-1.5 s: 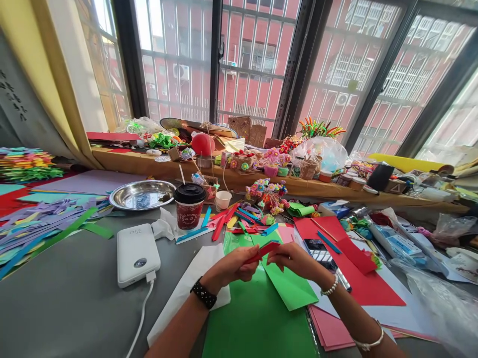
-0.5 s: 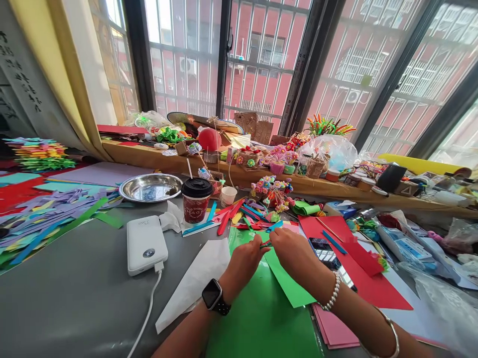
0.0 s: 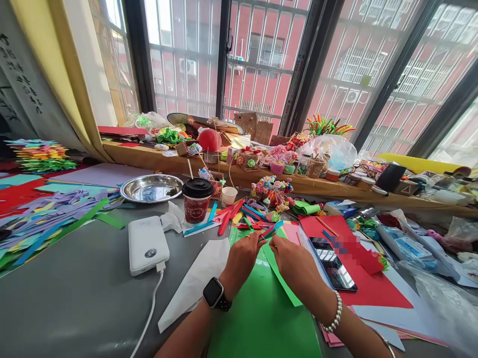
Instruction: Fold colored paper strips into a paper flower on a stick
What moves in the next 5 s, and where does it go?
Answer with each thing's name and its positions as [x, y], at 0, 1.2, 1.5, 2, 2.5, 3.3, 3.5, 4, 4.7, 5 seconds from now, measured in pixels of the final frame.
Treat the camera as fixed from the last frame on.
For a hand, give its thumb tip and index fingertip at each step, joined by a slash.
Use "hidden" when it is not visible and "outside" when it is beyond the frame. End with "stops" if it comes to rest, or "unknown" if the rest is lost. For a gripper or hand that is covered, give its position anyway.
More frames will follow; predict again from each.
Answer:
bundle of folded red and green paper strips: [264, 240] [266, 238] [268, 243] [275, 247] [273, 258] [268, 258] [271, 256] [278, 246] [267, 250] [266, 251]
left hand: [265, 242]/[260, 235] [262, 233]/[256, 245] [263, 235]/[262, 252] [268, 244]/[280, 264] [269, 253]/[273, 277] [267, 247]/[268, 268] [269, 246]/[272, 260] [268, 254]/[273, 242] [268, 251]/[268, 255] [268, 249]/[264, 258]
right hand: [276, 246]/[274, 253] [268, 244]/[268, 255] [269, 248]/[272, 256] [275, 254]/[281, 235] [277, 266]/[276, 230] [270, 259]/[273, 253] [272, 259]/[277, 252] [275, 253]/[281, 247] [267, 266]/[274, 252] [266, 255]/[275, 251]

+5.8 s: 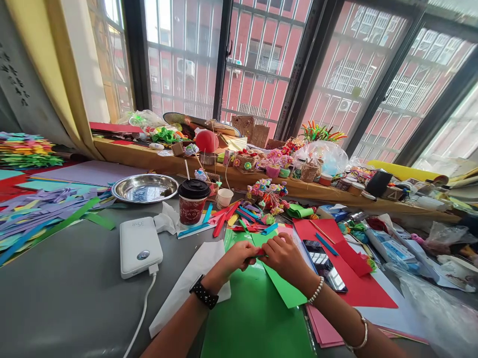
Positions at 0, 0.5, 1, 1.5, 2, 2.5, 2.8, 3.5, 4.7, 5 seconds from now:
bundle of folded red and green paper strips: [258, 254] [265, 250] [269, 254] [270, 252] [265, 249] [261, 249] [259, 248] [271, 258] [265, 257] [269, 258]
left hand: [263, 246]/[254, 254] [268, 265]/[270, 246] [270, 259]/[273, 251] [267, 253]/[269, 247] [265, 249]/[265, 246] [265, 247]/[264, 248] [262, 246]/[261, 245] [266, 260]/[272, 255] [265, 260]/[267, 259] [267, 261]/[270, 260]
right hand: [260, 255]/[267, 254] [268, 257]/[275, 260] [273, 258]/[275, 271] [271, 264]/[269, 258] [268, 254]/[274, 257] [265, 260]/[275, 257] [262, 253]/[269, 256] [270, 258]/[271, 268] [265, 263]/[272, 263] [268, 267]/[276, 271]

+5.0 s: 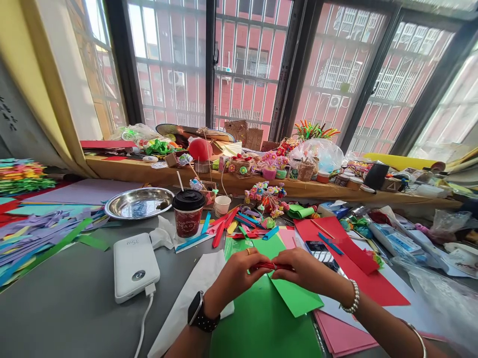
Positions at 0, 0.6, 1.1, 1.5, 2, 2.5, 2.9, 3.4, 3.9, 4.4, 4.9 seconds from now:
bundle of folded red and green paper strips: [271, 266] [269, 254] [263, 249] [265, 257] [264, 259] [263, 260] [264, 250] stops
left hand: [269, 270]/[273, 268] [269, 262]/[266, 236] [263, 255]/[263, 246] [264, 259]/[267, 252] [263, 260]/[265, 256] [262, 263]/[264, 261] [263, 255]/[260, 243] [259, 247]/[257, 243] [259, 246]/[255, 241] [257, 244]/[256, 243] [250, 241]/[260, 240]
right hand: [270, 276]/[279, 280] [273, 262]/[269, 253] [266, 253]/[268, 249] [268, 259]/[267, 255] [269, 260]/[268, 258] [268, 261]/[266, 259] [272, 254]/[271, 250] [275, 248]/[273, 244] [277, 246]/[273, 244] stops

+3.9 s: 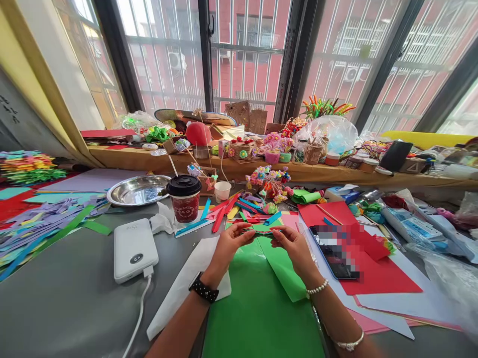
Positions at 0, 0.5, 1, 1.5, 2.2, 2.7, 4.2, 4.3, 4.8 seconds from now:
bundle of folded red and green paper strips: [261, 232] [261, 232] [260, 234] [260, 234] [255, 243] [264, 240] [248, 251] [249, 249] [254, 243]
small green paper sheet: [284, 266] [284, 266] [284, 266] [284, 266] [284, 266] [284, 266] [283, 291] [285, 293] [279, 298]
left hand: [255, 232]/[253, 227] [253, 230]/[254, 229] [245, 227]/[257, 226] [239, 228]/[251, 228] [242, 227]/[247, 226] [224, 216]/[228, 212] [247, 233]/[248, 234] [251, 238]/[250, 238] [255, 256]/[261, 250]
right hand: [275, 232]/[271, 230] [276, 231]/[272, 229] [276, 232]/[270, 229] [284, 229]/[274, 226] [268, 242]/[256, 250] [272, 245]/[273, 244] [259, 264]/[260, 267] [259, 262]/[260, 263] [263, 254]/[260, 255]

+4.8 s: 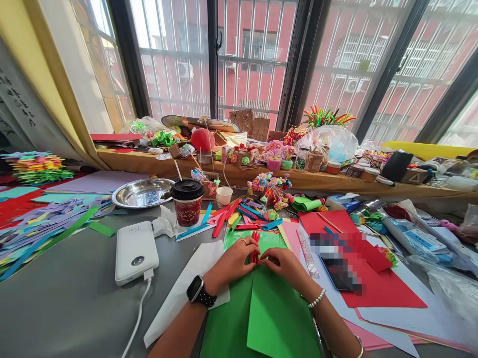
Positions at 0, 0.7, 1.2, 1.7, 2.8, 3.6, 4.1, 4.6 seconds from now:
bundle of folded red and green paper strips: [255, 250] [259, 242] [270, 244] [263, 243] [262, 245] [261, 246] stops
small green paper sheet: [279, 304] [293, 314] stops
left hand: [255, 263]/[261, 257] [258, 251]/[264, 246] [265, 256]/[269, 237] [262, 251]/[265, 238] [264, 253]/[265, 239] [259, 249]/[262, 246] [258, 251]/[261, 247] [265, 251]/[259, 247]
right hand: [263, 262]/[261, 262] [265, 256]/[262, 246] [267, 248]/[266, 241] [268, 246]/[271, 242] [268, 249]/[272, 255] [266, 249]/[264, 253] [269, 250]/[268, 243] [270, 250]/[269, 247]

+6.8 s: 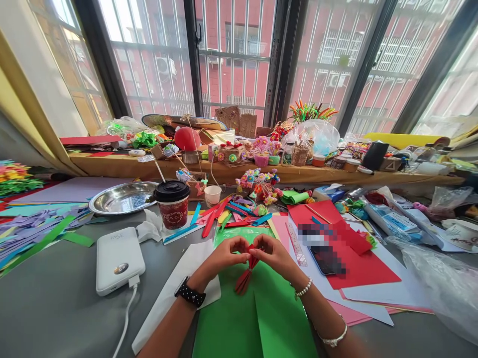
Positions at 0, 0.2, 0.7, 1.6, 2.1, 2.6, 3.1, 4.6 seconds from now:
bundle of folded red and green paper strips: [247, 271] [244, 269] [246, 270] [245, 270] [244, 271] [245, 271] [245, 270] [248, 244]
right hand: [252, 251]/[254, 250] [252, 254]/[254, 251] [254, 255]/[255, 251] [254, 255]/[256, 252] [253, 257]/[256, 254] [253, 255]/[256, 254] [253, 254]/[253, 250] [255, 244]/[250, 240]

